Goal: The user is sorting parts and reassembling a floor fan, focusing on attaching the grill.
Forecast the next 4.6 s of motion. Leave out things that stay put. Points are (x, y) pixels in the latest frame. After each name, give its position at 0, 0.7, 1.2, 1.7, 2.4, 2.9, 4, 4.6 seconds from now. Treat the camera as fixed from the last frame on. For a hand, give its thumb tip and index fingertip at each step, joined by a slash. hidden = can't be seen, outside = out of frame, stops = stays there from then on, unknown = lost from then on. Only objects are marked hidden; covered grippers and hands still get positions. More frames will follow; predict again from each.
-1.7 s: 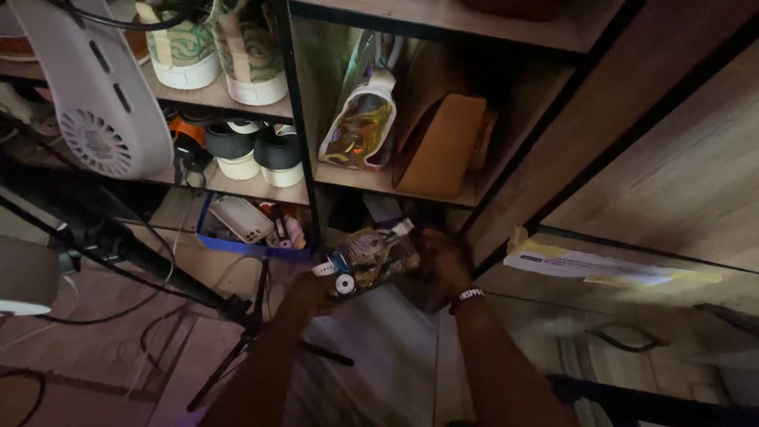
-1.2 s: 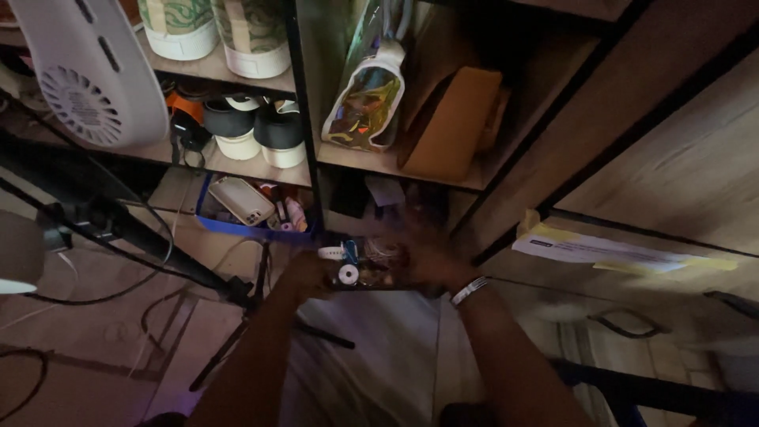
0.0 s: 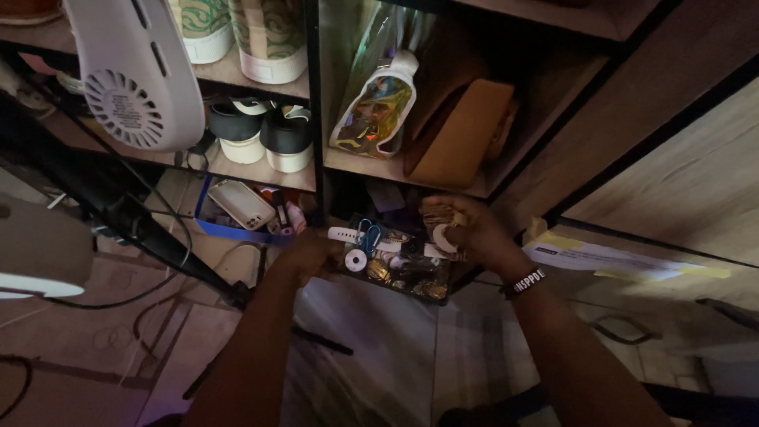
small dark jewelry tray: (389, 263) (363, 286) (368, 284) (476, 311) outside outside outside outside
bunch of striped and gold bangles: (444, 225) (375, 295) (383, 297) hidden hidden hidden outside outside
left hand: (343, 248)/(346, 247) (348, 282)/(347, 283) (351, 280)/(351, 283) (402, 313)/(406, 312) outside outside outside outside
right hand: (443, 235)/(426, 202) (373, 312)/(363, 287) (388, 320)/(376, 276) (493, 349)/(475, 281) outside outside outside outside

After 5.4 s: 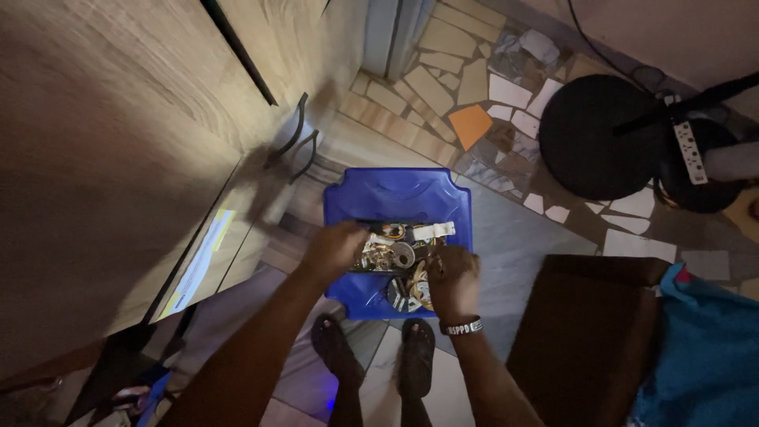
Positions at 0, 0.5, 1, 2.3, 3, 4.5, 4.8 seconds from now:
white-strap smartwatch: (425, 232) (408, 241) (408, 243) (400, 248) (418, 236) (436, 251) (465, 252)
small thin screwdriver: hidden hidden hidden hidden (458, 266) (455, 238) (458, 229)
left hand: (366, 238)/(364, 236) (367, 281)/(370, 278) (359, 277)/(363, 263) (358, 276)/(359, 266) (377, 239)/(372, 237) (404, 269)/(398, 231) (434, 281)/(424, 231)
right hand: (433, 262)/(433, 253) (427, 248)/(420, 232) (363, 242)/(367, 240) (374, 246)/(367, 225) (475, 263)/(465, 262) (453, 252)/(451, 248) (484, 253)/(479, 260)

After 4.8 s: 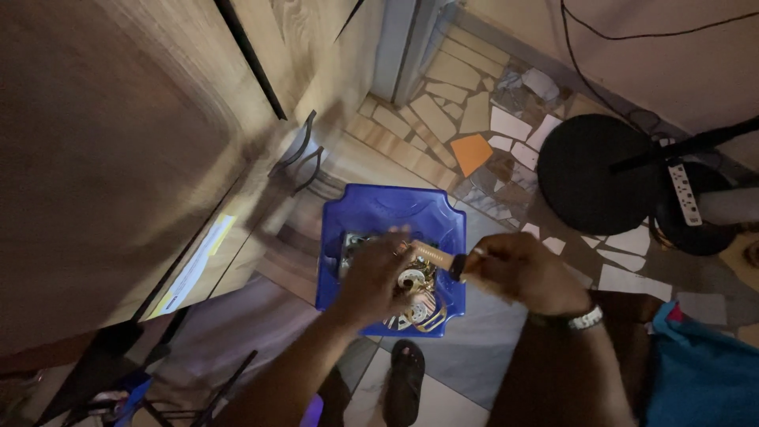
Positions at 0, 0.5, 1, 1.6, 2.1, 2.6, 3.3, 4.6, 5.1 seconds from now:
small dark jewelry tray: (385, 261) (385, 261) (385, 261) (385, 261) (385, 261) (387, 266) (378, 278) (250, 368) (201, 342)
white-strap smartwatch: (457, 266) (425, 229) (412, 224) stops
bunch of striped and gold bangles: (415, 310) (415, 310) (415, 310) (407, 317) (393, 280) (395, 266) (385, 274) stops
small thin screwdriver: (452, 245) (457, 236) (451, 240) hidden hidden hidden hidden (300, 323) (237, 315)
left hand: (426, 294)/(419, 245) (412, 205)/(423, 201) (386, 215)/(377, 211) (390, 321)/(382, 315) (359, 273)/(359, 268) (397, 295)/(387, 247) (370, 309)/(394, 247) (211, 399)/(192, 397) (208, 365)/(206, 354)
right hand: (475, 268)/(470, 275) (439, 250)/(441, 237) (438, 235)/(446, 230) (419, 317)/(422, 310) (397, 280)/(402, 283) (413, 273)/(416, 268) (433, 264)/(441, 257) (301, 338)/(302, 338) (236, 333)/(245, 337)

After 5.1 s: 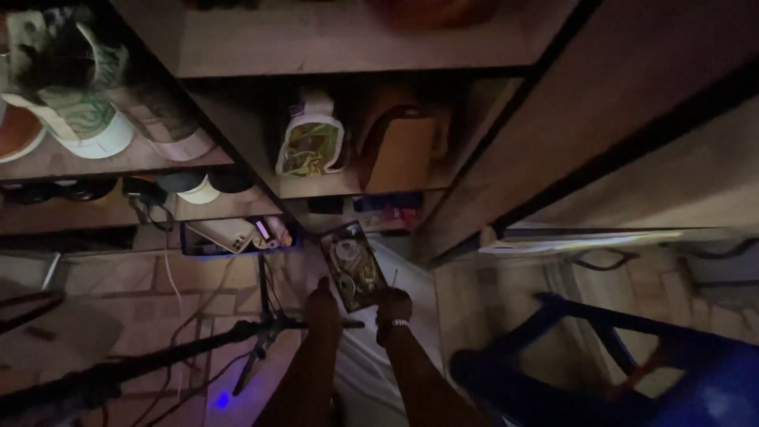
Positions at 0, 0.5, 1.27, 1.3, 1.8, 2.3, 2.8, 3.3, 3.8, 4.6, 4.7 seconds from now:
small dark jewelry tray: (353, 267) (336, 218) (328, 201) (328, 201) (328, 201) (328, 201) (328, 201) (328, 201) (328, 201) hidden hidden
white-strap smartwatch: outside outside outside outside outside (619, 407) (461, 334) (347, 218) hidden hidden hidden
small thin screwdriver: (395, 281) hidden hidden hidden hidden hidden hidden hidden hidden (527, 339) (604, 363)
left hand: (333, 288)/(336, 277) (333, 270)/(328, 260) (408, 344)/(409, 337) (419, 357)/(420, 349) outside unknown
right hand: (377, 292)/(379, 304) (355, 251)/(355, 239) (412, 321)/(412, 311) (420, 334)/(424, 320) outside outside (465, 323)/(454, 310) (355, 248)/(354, 230) (343, 212)/(338, 198) (521, 348)/(510, 348) (581, 379)/(583, 372)

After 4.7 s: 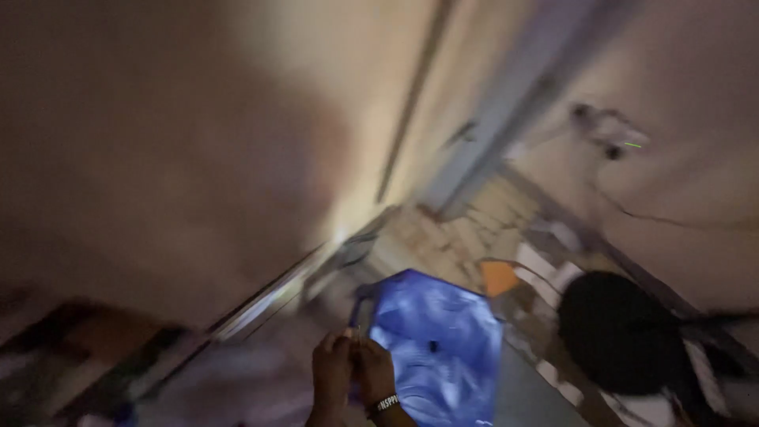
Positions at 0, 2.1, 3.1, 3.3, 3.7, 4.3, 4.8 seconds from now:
small thin screwdriver: (357, 333) hidden outside outside outside outside outside
left hand: (344, 334)/(349, 335) outside outside outside outside outside outside
right hand: (350, 353)/(348, 348) outside outside outside outside outside outside

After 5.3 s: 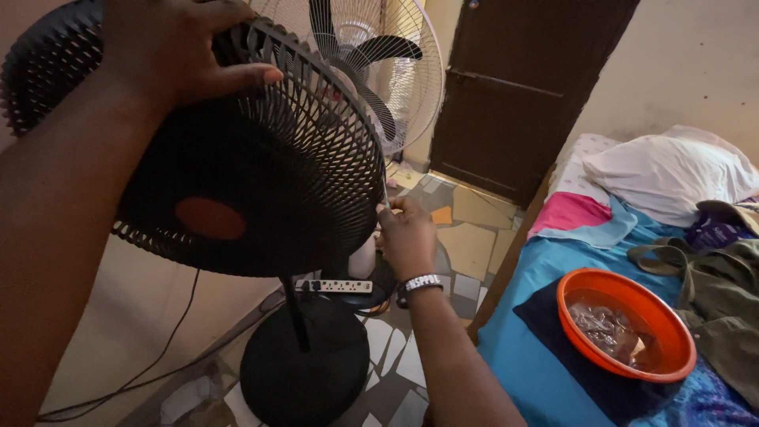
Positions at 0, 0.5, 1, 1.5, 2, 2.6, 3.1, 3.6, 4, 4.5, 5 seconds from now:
small thin screwdriver: (385, 199) (398, 190) (391, 192) (391, 194) (394, 188) (397, 184) (390, 179) (396, 196) (398, 184) (389, 180) (393, 178)
left hand: (271, 84)/(235, 15) (277, 79)/(239, 14) (287, 83)/(242, 17) (286, 82)/(248, 19) (285, 83)/(247, 22) (283, 78)/(250, 19) (288, 83)/(248, 19) (283, 79)/(249, 21) (289, 79)/(251, 21) stops
right hand: (380, 207)/(381, 209) (400, 195)/(397, 192) (390, 198)/(393, 189) (397, 193)/(396, 185) (395, 190)/(388, 195) (403, 186)/(401, 181) (391, 190)/(392, 185) (402, 185)/(399, 183) (402, 184)/(407, 177) (388, 194)/(388, 187) (393, 184)/(404, 183)

